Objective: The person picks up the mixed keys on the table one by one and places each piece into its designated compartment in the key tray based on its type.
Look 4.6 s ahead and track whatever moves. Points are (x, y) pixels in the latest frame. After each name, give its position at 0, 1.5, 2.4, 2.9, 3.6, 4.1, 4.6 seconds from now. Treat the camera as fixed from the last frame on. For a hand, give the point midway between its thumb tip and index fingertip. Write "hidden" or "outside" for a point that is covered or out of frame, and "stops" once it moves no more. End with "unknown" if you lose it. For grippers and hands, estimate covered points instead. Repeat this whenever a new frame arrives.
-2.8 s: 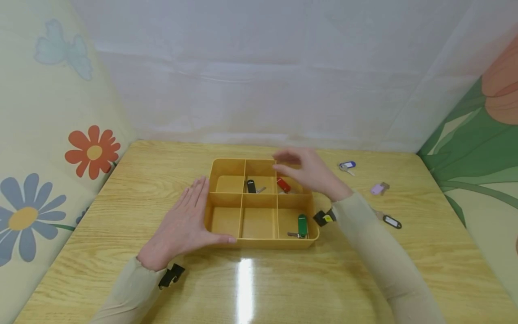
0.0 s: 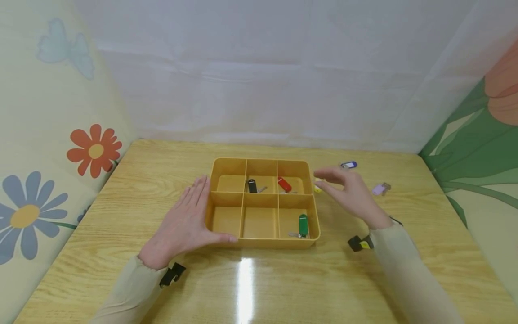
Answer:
right hand: (306, 178) (329, 189) (341, 187) (348, 188) (358, 190) (366, 192) (373, 194)

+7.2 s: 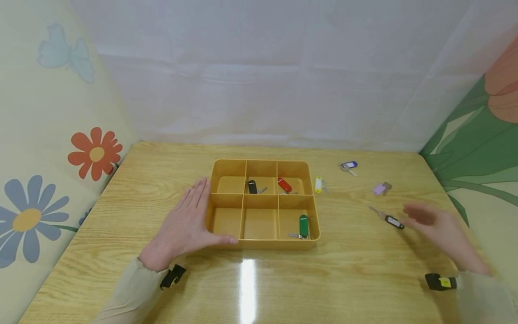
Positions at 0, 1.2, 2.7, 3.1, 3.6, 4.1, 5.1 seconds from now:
key with black tag: (392, 221) (391, 220) (391, 220) (392, 220) (392, 219) (393, 216) (400, 210)
right hand: (394, 212) (388, 222) (387, 223) (388, 222) (387, 218) (387, 216) (392, 209)

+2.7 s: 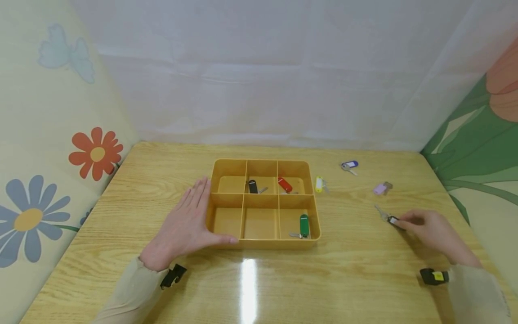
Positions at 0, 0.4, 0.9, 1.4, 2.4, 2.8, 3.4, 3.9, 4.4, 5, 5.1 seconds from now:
key with black tag: (392, 220) (393, 220) (392, 218) (394, 215) (400, 210) (400, 207) (400, 205) (400, 203) stops
right hand: (388, 222) (389, 221) (387, 218) (388, 215) (392, 209) (393, 206) (393, 204) (392, 204) stops

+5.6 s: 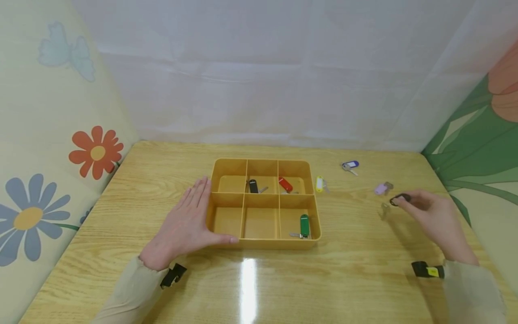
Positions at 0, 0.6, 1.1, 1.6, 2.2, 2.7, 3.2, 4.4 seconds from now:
key with black tag: (396, 200) (387, 197) (381, 196) (374, 194) (366, 194) (363, 196) (361, 195) (350, 191)
right hand: (389, 199) (379, 197) (374, 196) (366, 194) (358, 195) (353, 196) (351, 196) (340, 193)

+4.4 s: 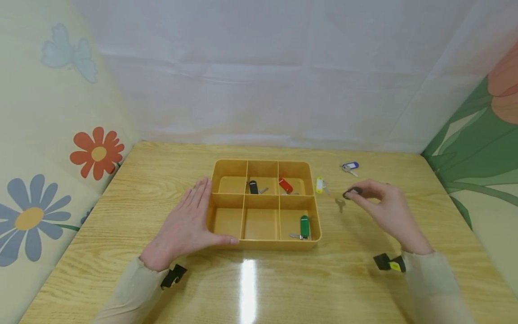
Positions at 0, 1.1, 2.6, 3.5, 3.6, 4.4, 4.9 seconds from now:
key with black tag: (350, 193) (341, 187) (313, 184) (299, 187) (298, 187) (284, 188) (281, 183)
right hand: (340, 194) (331, 188) (304, 185) (289, 191) (287, 191) (274, 193) (272, 187)

